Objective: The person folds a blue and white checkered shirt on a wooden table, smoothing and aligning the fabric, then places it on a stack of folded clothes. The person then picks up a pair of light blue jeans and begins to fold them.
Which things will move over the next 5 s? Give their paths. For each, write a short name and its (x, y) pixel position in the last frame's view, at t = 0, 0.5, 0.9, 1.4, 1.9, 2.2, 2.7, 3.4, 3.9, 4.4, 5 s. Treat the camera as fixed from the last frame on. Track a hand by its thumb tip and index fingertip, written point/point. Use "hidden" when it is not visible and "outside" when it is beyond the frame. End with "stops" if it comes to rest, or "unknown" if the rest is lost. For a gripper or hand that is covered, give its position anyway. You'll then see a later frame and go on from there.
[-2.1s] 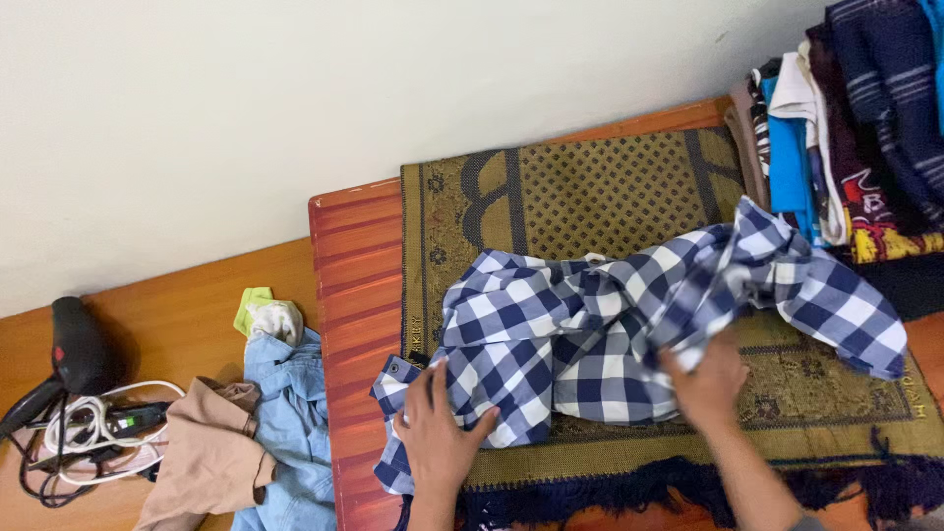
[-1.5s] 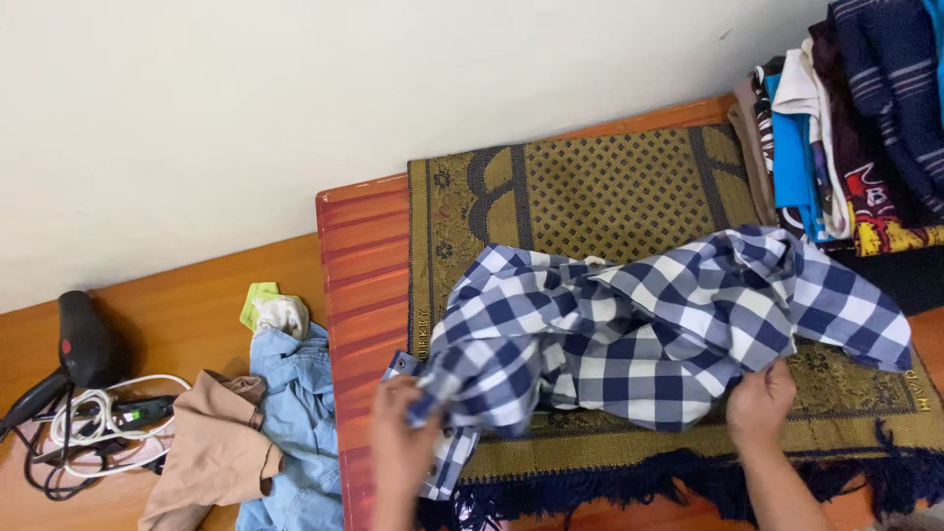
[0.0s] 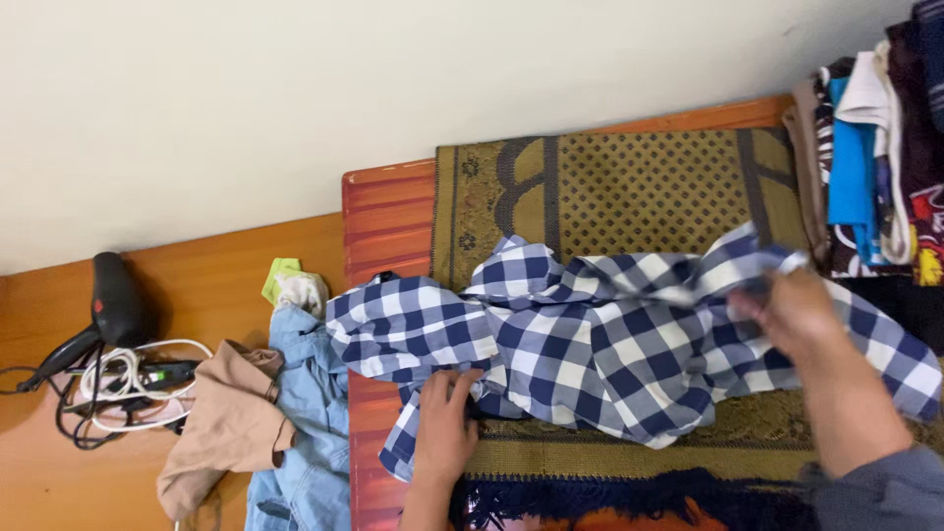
blue and white checkered shirt: (612, 351) (609, 322) (608, 321) (622, 359) (619, 350) (623, 337) (632, 327) (555, 258) (553, 279) (558, 291) (559, 293)
left hand: (469, 424)/(477, 372) (475, 422)/(467, 384) (467, 419)/(470, 389) (449, 483)/(421, 438) (489, 395)/(446, 337) (476, 396)/(457, 384) (535, 357)/(502, 302) (400, 254)/(340, 201) (506, 357)/(462, 309) (503, 390)/(464, 347) (497, 390)/(462, 353)
right hand: (770, 265)/(753, 257) (617, 308)/(644, 257) (610, 331)/(617, 308) (664, 404)/(660, 392) (652, 301)/(681, 250) (638, 283)/(652, 242) (626, 220)/(627, 216) (597, 227)/(614, 177) (624, 278)/(628, 235) (653, 327)/(667, 285) (660, 329)/(666, 291)

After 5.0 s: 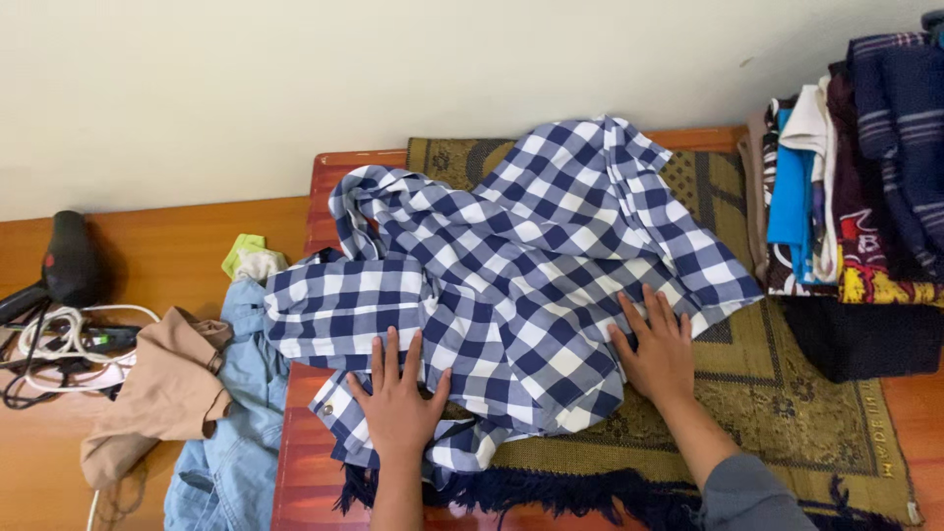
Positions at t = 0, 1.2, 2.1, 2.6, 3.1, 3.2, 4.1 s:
blue and white checkered shirt: (516, 288) (516, 288) (512, 287) (519, 301) (515, 285) (514, 285) (557, 352)
left hand: (448, 372)/(418, 333) (464, 412)/(435, 364) (385, 442)/(426, 419) (271, 423)/(321, 416) (243, 419)/(293, 404) (249, 422)/(294, 408) (393, 431)/(336, 420)
right hand: (611, 329)/(621, 294) (684, 339)/(726, 324) (597, 355)/(555, 379) (692, 274)/(631, 268) (669, 286)/(669, 274) (698, 259)/(691, 254) (806, 379)/(849, 346)

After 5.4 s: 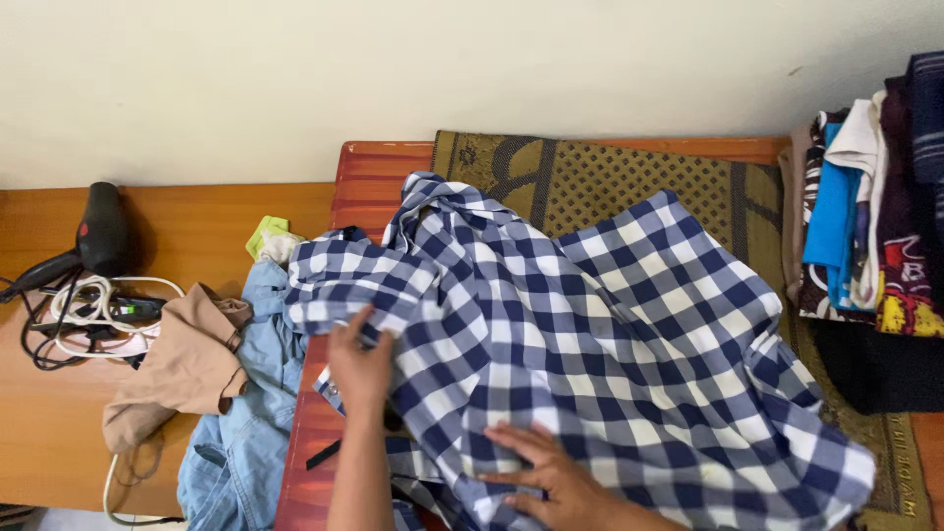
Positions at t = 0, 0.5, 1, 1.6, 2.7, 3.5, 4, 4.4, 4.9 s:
blue and white checkered shirt: (568, 361) (549, 375) (530, 353) (531, 346) (535, 331) (544, 347) stops
left hand: (389, 332)/(367, 306) (285, 414)/(218, 393) (348, 271)/(316, 251) (366, 262)/(352, 256) (417, 307)/(389, 274) (423, 358)/(393, 320) (450, 376)/(411, 336) (272, 403)/(235, 407) (368, 376)/(360, 335)
right hand: (503, 505)/(481, 491) (519, 475)/(499, 449) (651, 261)/(663, 228) (667, 235)/(697, 226) (665, 284)/(682, 247) (781, 354)/(807, 347) (704, 367)/(725, 324) (726, 359)/(753, 320) (730, 357)/(758, 319)

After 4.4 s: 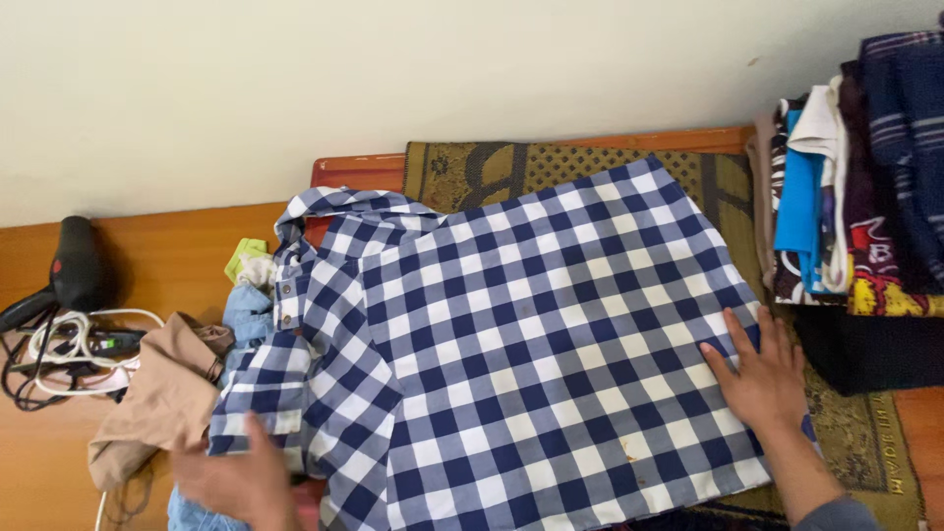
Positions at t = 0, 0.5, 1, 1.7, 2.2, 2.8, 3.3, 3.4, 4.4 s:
left hand: (251, 423)/(214, 430) (345, 390)/(334, 350) (388, 373)/(398, 341) (291, 480)/(237, 495) (319, 495)/(295, 492) (425, 426)/(410, 375) (341, 343)/(322, 316) (362, 356)/(341, 313) (423, 520)/(433, 488)
right hand: (704, 350)/(729, 310) (708, 348)/(733, 308) (705, 350)/(731, 311) (706, 351)/(733, 312) (703, 345)/(729, 309) (590, 368)/(608, 318) (497, 439)/(499, 362) (480, 462)/(478, 375) (541, 229)/(522, 247)

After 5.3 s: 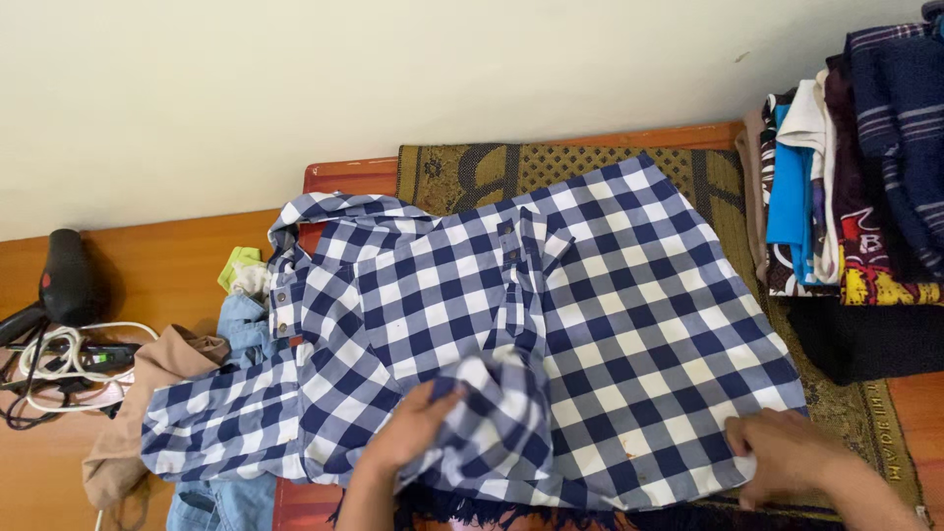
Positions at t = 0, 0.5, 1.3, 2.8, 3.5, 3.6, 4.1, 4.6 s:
left hand: (461, 391)/(468, 395) (369, 364)/(373, 352) (363, 457)/(355, 443) (440, 408)/(404, 362) (417, 401)/(384, 367) stops
right hand: (750, 509)/(743, 453) (811, 396)/(801, 373) (787, 359)/(786, 335) (698, 363)/(710, 315) (751, 349)/(757, 328) (746, 354)/(749, 336) (756, 343)/(759, 341) (599, 411)/(599, 351)

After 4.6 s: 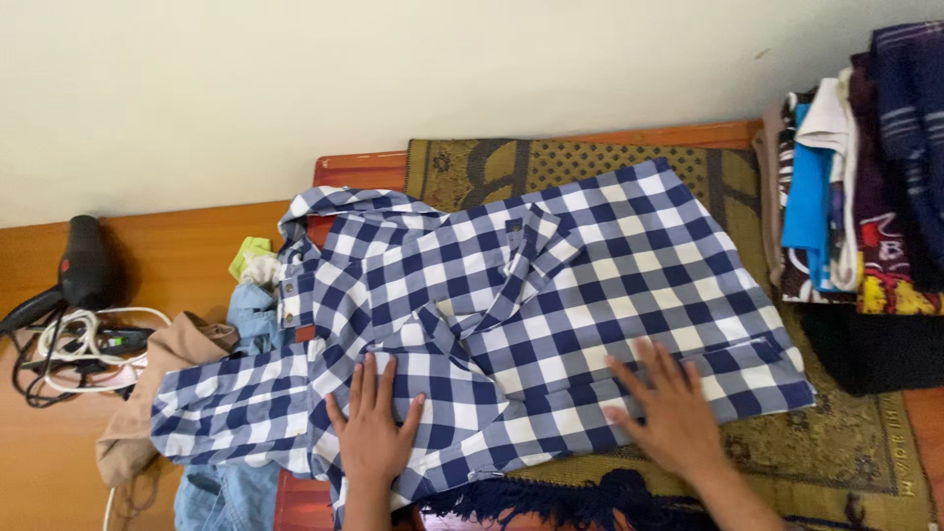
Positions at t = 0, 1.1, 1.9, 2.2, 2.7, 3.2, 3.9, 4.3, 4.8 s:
left hand: (418, 397)/(388, 361) (526, 385)/(513, 339) (507, 381)/(496, 346) (384, 354)/(335, 337) (413, 339)/(389, 336) (448, 316)/(442, 304) (523, 420)/(517, 387) (432, 426)/(435, 385) (408, 430)/(418, 398)
right hand: (606, 414)/(608, 353) (567, 361)/(571, 311) (680, 310)/(701, 273) (681, 309)/(704, 271) (680, 311)/(703, 272) (682, 313)/(704, 275) (514, 353)/(539, 315) (612, 283)/(591, 268) (723, 284)/(708, 272)

